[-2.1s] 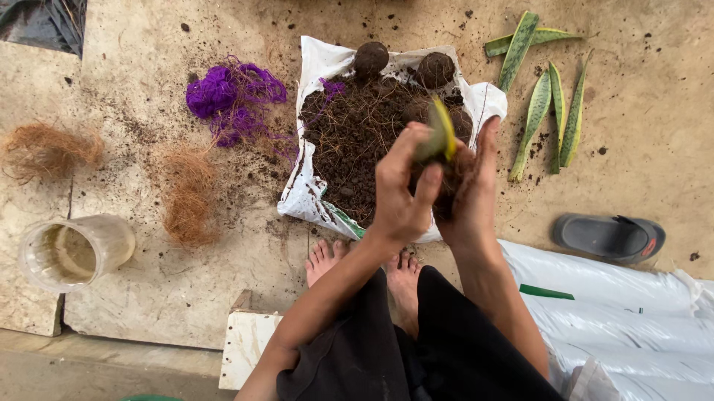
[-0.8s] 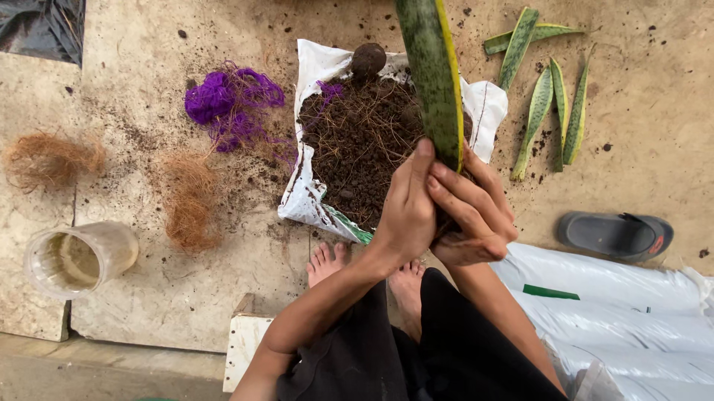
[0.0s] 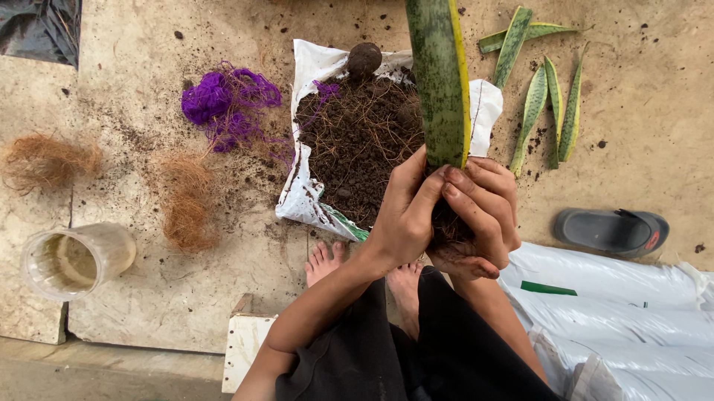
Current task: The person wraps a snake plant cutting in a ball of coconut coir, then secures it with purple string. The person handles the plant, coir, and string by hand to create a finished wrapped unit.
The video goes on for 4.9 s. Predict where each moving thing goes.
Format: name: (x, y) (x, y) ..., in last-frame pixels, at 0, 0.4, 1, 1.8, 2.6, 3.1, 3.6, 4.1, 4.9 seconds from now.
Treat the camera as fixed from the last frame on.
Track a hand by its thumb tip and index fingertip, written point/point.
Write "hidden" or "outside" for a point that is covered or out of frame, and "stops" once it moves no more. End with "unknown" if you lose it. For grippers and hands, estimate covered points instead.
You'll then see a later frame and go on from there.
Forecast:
snake plant cutting in soil ball: (448, 184) (441, 176) (457, 195) (449, 166) (438, 171) (449, 177) (419, 156) (436, 167) (442, 138)
left hand: (442, 169)/(460, 168) (402, 141)/(449, 148) (439, 159)/(465, 150) (421, 143)/(446, 129) (473, 177)/(468, 161) (478, 176)/(480, 166) (387, 147)/(425, 131) (416, 131)/(411, 103) (448, 143)/(440, 113)
right hand: (469, 243)/(451, 190) (504, 225)/(471, 163) (459, 180)/(466, 173) (510, 158)/(450, 111) (527, 138)/(434, 134) (536, 140)/(461, 143) (521, 129)/(455, 118) (451, 121)/(419, 128) (476, 124)/(436, 117)

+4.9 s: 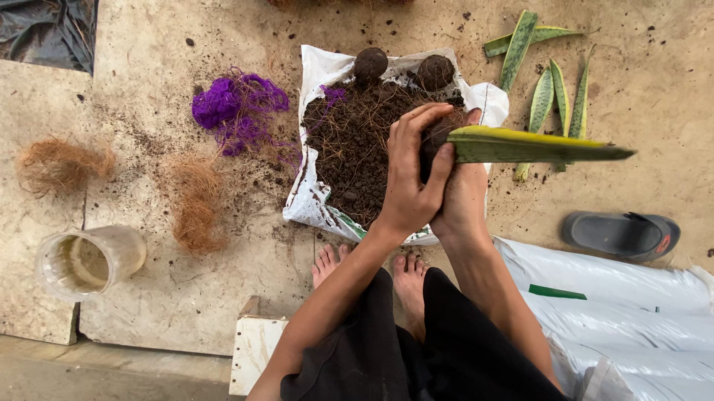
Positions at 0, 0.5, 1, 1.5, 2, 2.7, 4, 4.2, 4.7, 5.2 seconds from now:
snake plant cutting in soil ball: (444, 140) (427, 143) (417, 160) (408, 165) (393, 147) (425, 138) (404, 163) (422, 173) (419, 171) (402, 171)
left hand: (449, 145)/(442, 115) (414, 136)/(424, 104) (402, 158)/(412, 131) (406, 150)/(403, 134) (343, 121)/(384, 113) (415, 143)/(419, 122) (378, 143)/(406, 148) (395, 150)/(418, 153) (394, 145)/(420, 155) (373, 151)/(396, 147)
right hand: (478, 126)/(439, 120) (455, 134)/(441, 128) (477, 120)/(421, 131) (428, 123)/(404, 148) (474, 105)/(422, 115) (459, 129)/(449, 120) (504, 154)/(431, 116) (479, 141)/(436, 113) (457, 152)/(418, 143) (451, 147)/(402, 163)

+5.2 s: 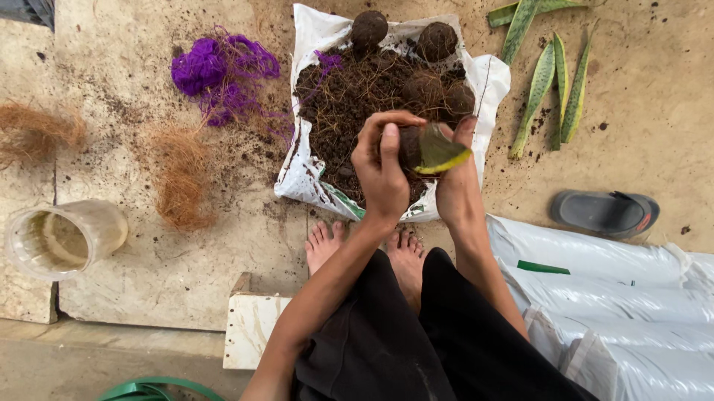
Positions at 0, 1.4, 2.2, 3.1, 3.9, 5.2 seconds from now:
snake plant cutting in soil ball: (417, 149) (411, 138) (423, 150) (435, 146) (415, 143) (396, 145)
left hand: (391, 127)/(413, 123) (383, 134)/(398, 119) (376, 131)/(418, 133) (388, 136)/(426, 114) (402, 138)/(403, 112) (405, 152)/(377, 129)
right hand: (472, 125)/(413, 140) (461, 137)/(413, 116) (445, 101)/(397, 102) (480, 101)/(409, 92) (444, 136)/(412, 134) (411, 156)/(414, 144)

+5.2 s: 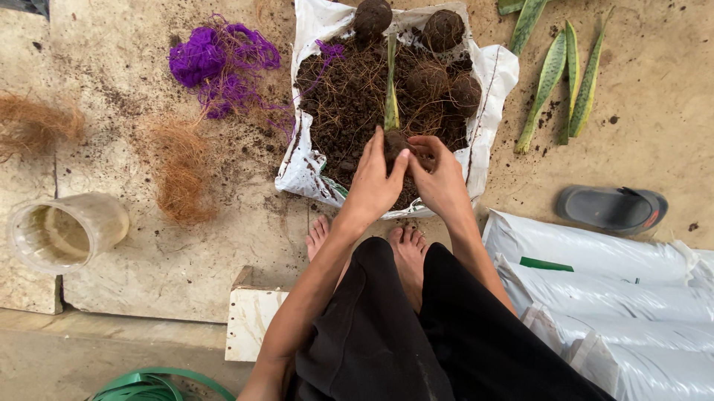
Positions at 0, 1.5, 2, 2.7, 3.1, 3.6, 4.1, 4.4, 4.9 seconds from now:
clump of brown coconut coir: (183, 174) (183, 174) (183, 174) (193, 164) (220, 171) (254, 186) (369, 188) (408, 179) (390, 187)
left hand: (404, 150)/(375, 126) (240, 251)/(229, 227) (147, 234)/(61, 246) (104, 200)/(59, 196) (144, 194)/(160, 187) (159, 235)/(149, 201) (323, 211)/(321, 191) (353, 223)/(334, 158) (386, 198)/(371, 162)
right hand: (410, 154)/(413, 141) (257, 234)/(253, 211) (150, 238)/(149, 195) (127, 210)/(134, 168) (143, 207)/(136, 163) (178, 230)/(157, 192) (350, 214)/(356, 182) (412, 195)/(432, 164) (402, 190)/(428, 167)

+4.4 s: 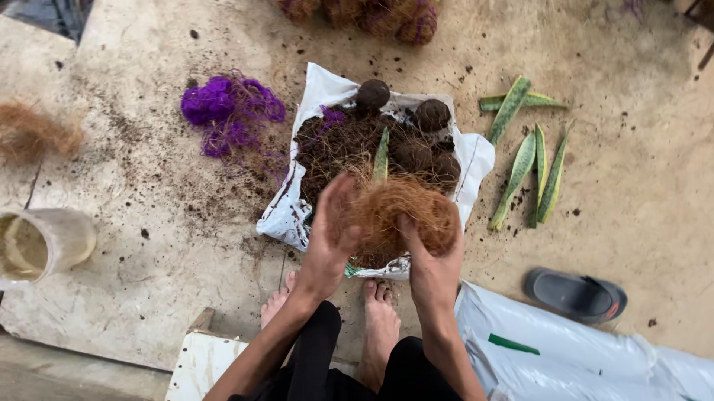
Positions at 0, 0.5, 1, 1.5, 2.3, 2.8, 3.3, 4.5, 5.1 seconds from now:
clump of brown coconut coir: (398, 215) (383, 218) (377, 218) (361, 222) (409, 217) (399, 227) (381, 223) (378, 223) (355, 215)
left hand: (353, 235)/(339, 179) (382, 221)/(370, 189) (332, 192)/(327, 181) (361, 216)/(350, 189) (362, 219)/(369, 180) (375, 215)/(356, 177) (374, 212)/(372, 200) (367, 207)/(363, 222) (363, 203)/(339, 188)
right hand: (406, 220)/(425, 197) (395, 219)/(420, 203) (395, 215)/(395, 207) (421, 218)/(427, 199) (446, 204)/(455, 205) (442, 208)/(450, 201) (413, 213)/(412, 201) (403, 214)/(395, 216) (394, 222)/(386, 220)

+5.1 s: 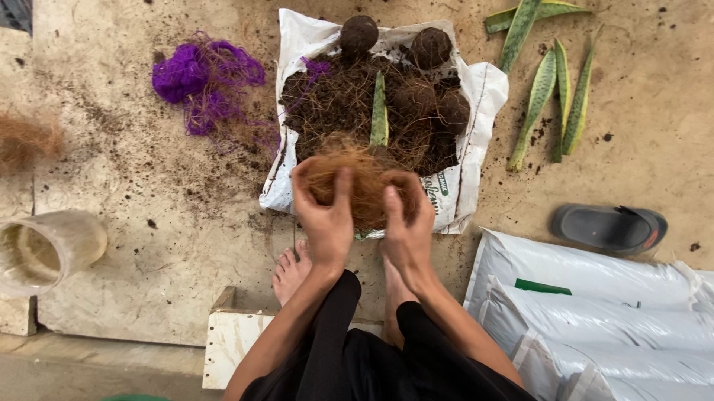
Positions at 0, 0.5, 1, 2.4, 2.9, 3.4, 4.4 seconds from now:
snake plant cutting in soil ball: (379, 139) (379, 139) (379, 139) (379, 139) (379, 139) (379, 139) (382, 160)
clump of brown coconut coir: (351, 185) (371, 193) (372, 190) (371, 179) (371, 200) (369, 195) (335, 191)
left hand: (348, 175)/(324, 160) (344, 178)/(355, 185) (341, 169)/(344, 182) (344, 178)/(327, 169) (354, 179)/(364, 182) (344, 182)/(349, 183) (317, 185)/(293, 181)
right hand: (386, 190)/(380, 188) (390, 180)/(386, 185) (399, 173)/(399, 179) (398, 176)/(407, 167) (376, 192)/(381, 191) (393, 179)/(397, 178) (376, 174)/(410, 154)

